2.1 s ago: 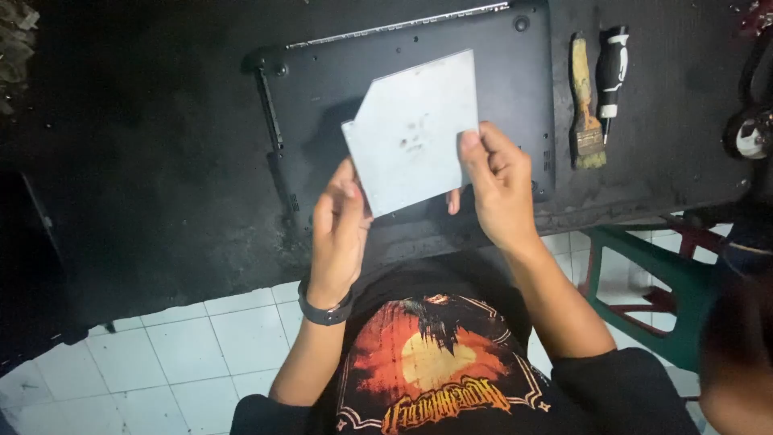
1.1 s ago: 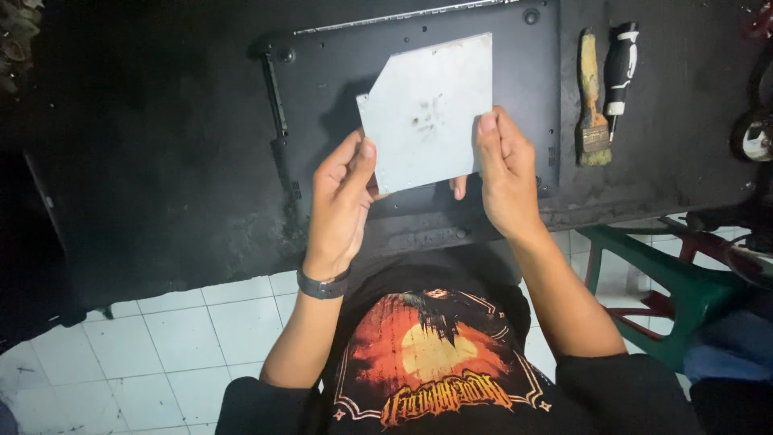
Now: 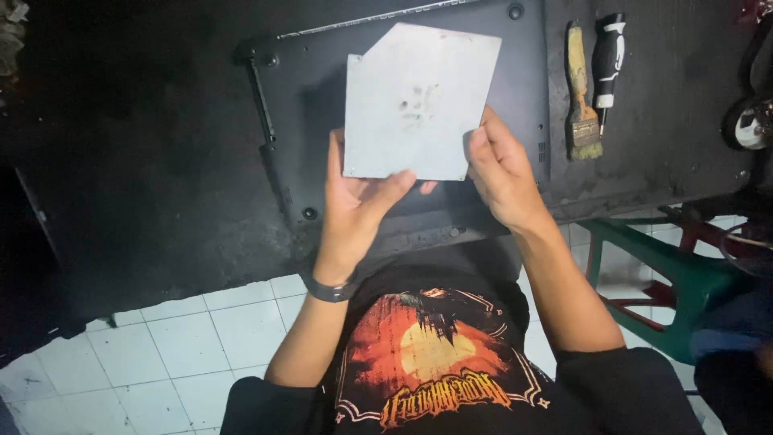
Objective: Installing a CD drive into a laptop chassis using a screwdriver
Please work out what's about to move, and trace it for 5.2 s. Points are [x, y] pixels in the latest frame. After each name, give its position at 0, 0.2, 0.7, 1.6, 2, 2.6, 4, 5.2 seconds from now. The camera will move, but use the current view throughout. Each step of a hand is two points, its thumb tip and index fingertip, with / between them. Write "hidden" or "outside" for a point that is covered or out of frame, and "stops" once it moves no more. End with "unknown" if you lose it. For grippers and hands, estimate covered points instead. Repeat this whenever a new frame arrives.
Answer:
silver CD drive: [417, 105] [406, 99] [426, 155] [423, 119] [401, 117] [399, 119] [419, 114] [417, 119]
left hand: [408, 178]/[369, 115] [364, 129]/[363, 117] [403, 130]/[407, 111] [387, 119]/[381, 114] [373, 105]/[363, 82] [361, 100]/[363, 105] [373, 98]/[358, 67] [372, 98]/[374, 102]
right hand: [477, 132]/[438, 114] [480, 133]/[469, 103] [418, 115]/[414, 90] [480, 80]/[481, 44] [444, 98]/[448, 115] [431, 104]/[452, 115] [470, 84]/[461, 86] [493, 80]/[462, 84]

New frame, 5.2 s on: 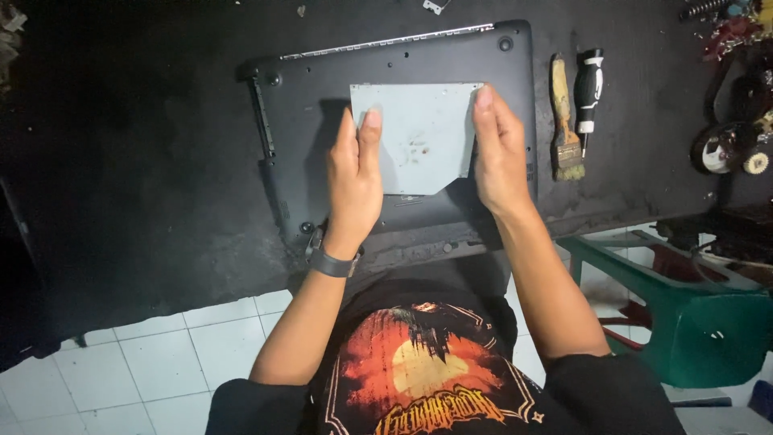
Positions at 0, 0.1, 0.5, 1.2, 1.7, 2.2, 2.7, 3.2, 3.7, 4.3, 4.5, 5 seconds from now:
silver CD drive: [415, 139] [418, 140] [419, 146] [418, 145] [407, 118] [403, 118] [383, 152] stops
black and white screwdriver: [588, 94] [588, 94] [588, 94] [588, 94] [588, 94] [588, 94] [588, 94] [594, 77] outside outside outside outside
small metal screwdriver bit: [583, 152] [583, 152] [583, 152] [583, 152] [583, 152] [583, 152] [581, 132] [578, 109] [574, 84] hidden hidden hidden
left hand: [375, 118]/[375, 121] [378, 120]/[374, 136] [381, 121]/[370, 157] [378, 118]/[380, 144] [379, 114]/[379, 94] [375, 115]/[376, 93] [342, 134]/[330, 149] [345, 138]/[322, 178] [340, 138]/[327, 132] [336, 138]/[324, 129] stops
right hand: [486, 105]/[457, 107] [489, 98]/[458, 101] [491, 94]/[472, 123] [478, 98]/[466, 122] [476, 99]/[438, 93] [471, 98]/[437, 95] [588, 76]/[581, 55] [580, 94]/[611, 57] outside outside outside outside

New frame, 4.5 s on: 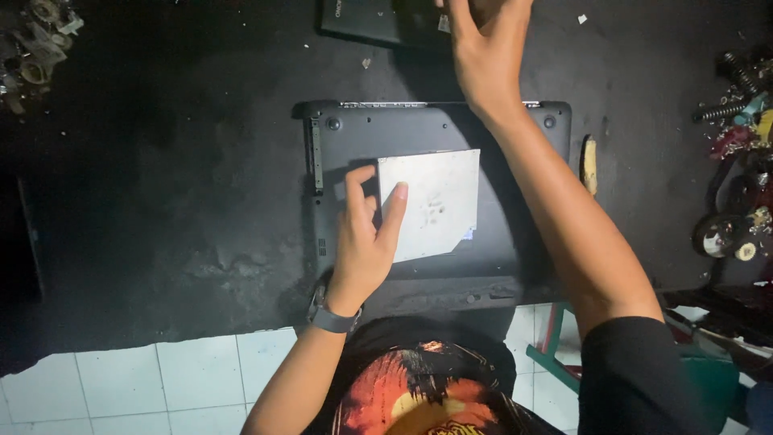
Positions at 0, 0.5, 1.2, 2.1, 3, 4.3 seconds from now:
black and white screwdriver: [482, 33] [573, 89] [711, 175] [727, 294] [699, 159] [680, 237]
small metal screwdriver bit: hidden hidden [594, 187] [516, 281] [606, 156] [606, 156]
small metal screwdriver bit: [506, 75] [506, 75] [506, 75] [506, 75] hidden [570, 249]
left hand: [402, 194]/[384, 182] [404, 195]/[386, 178] [428, 237]/[393, 167] [537, 291]/[528, 298] [519, 80]/[504, 70] [555, 252]/[563, 249]
right hand: outside outside [667, 166]/outside [700, 298]/[769, 320] [655, 179]/[657, 179] [626, 236]/outside

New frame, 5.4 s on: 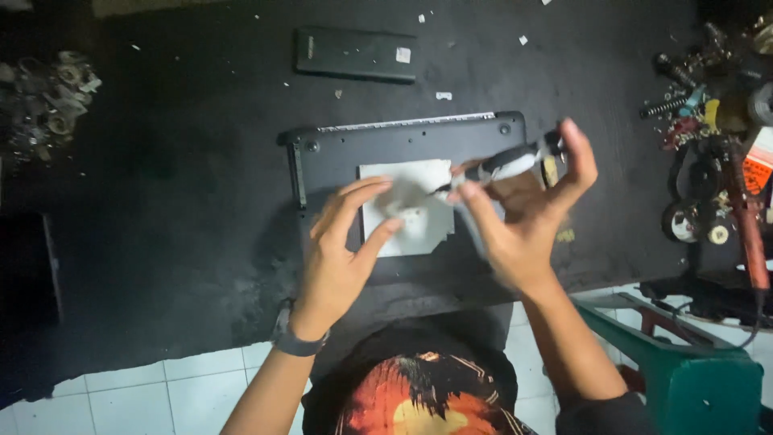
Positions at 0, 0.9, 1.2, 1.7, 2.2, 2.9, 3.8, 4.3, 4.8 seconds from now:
black and white screwdriver: [507, 163] outside outside outside outside [616, 216] [593, 272] [575, 271] [485, 246]
small metal screwdriver bit: [429, 195] hidden hidden hidden hidden [493, 253] [475, 251] [467, 244] [441, 240]
left hand: [396, 220]/[388, 189] [391, 215]/[354, 172] [391, 216]/[354, 174] [393, 219]/[354, 174] [373, 218]/[351, 181] [495, 256]/[490, 250] [473, 247]/[468, 251] [465, 246]/[461, 247] [432, 250]/[434, 249]
right hand: [462, 178]/[566, 133] [367, 4]/outside [364, 16]/outside [359, 23]/outside [396, 22]/outside [557, 228]/[713, 186] [519, 272]/[514, 251] [505, 263]/[505, 270] [458, 253]/[508, 243]

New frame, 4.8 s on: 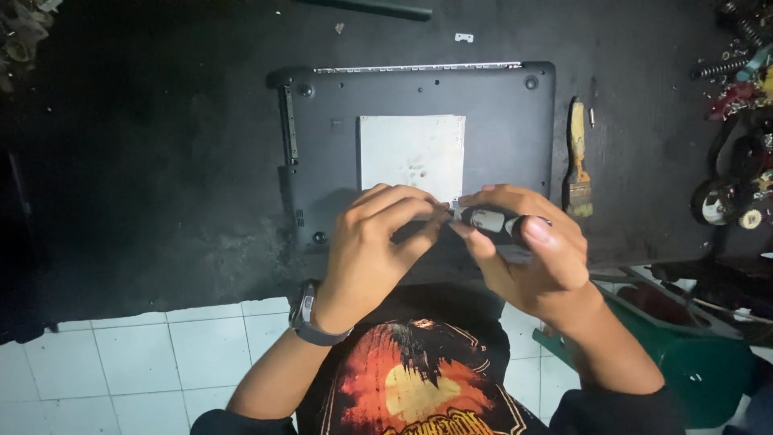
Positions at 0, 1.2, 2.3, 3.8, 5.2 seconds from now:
black and white screwdriver: [498, 224] [477, 55] [466, 72] [436, 70] [431, 75]
small metal screwdriver bit: [446, 210] [417, 97] [414, 100] hidden hidden
left hand: [435, 221]/[437, 219] [424, 136]/[399, 111] stops
right hand: [464, 228]/[530, 225] [444, 72]/[522, 26] [441, 90]/[497, 46] [410, 101]/[431, 30] [417, 95]/[437, 39]

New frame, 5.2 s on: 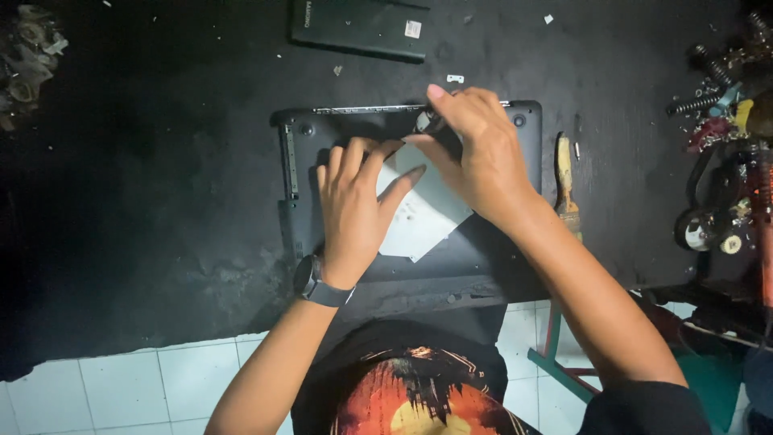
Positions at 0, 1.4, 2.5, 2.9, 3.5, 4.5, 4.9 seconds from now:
silver CD drive: [413, 203] [415, 207] [413, 203] [413, 203] [424, 206] [446, 210] [446, 210]
black and white screwdriver: [428, 120] [439, 111] [407, 7] [402, 12] [624, 205] [611, 304] [622, 362]
small metal screwdriver bit: hidden hidden hidden hidden [516, 206] [492, 303] [496, 318]
left hand: [419, 171]/[399, 148] [417, 173]/[399, 150] [418, 172]/[396, 152] [417, 170]/[394, 154] [408, 246]/[422, 202] [486, 307]/[484, 300] [481, 311]/[478, 306]
right hand: [414, 136]/[433, 90] [422, 137]/[459, 78] [403, 12]/outside [399, 16]/outside [581, 200]/[710, 206] [562, 303]/[545, 284] [553, 343]/[637, 356]

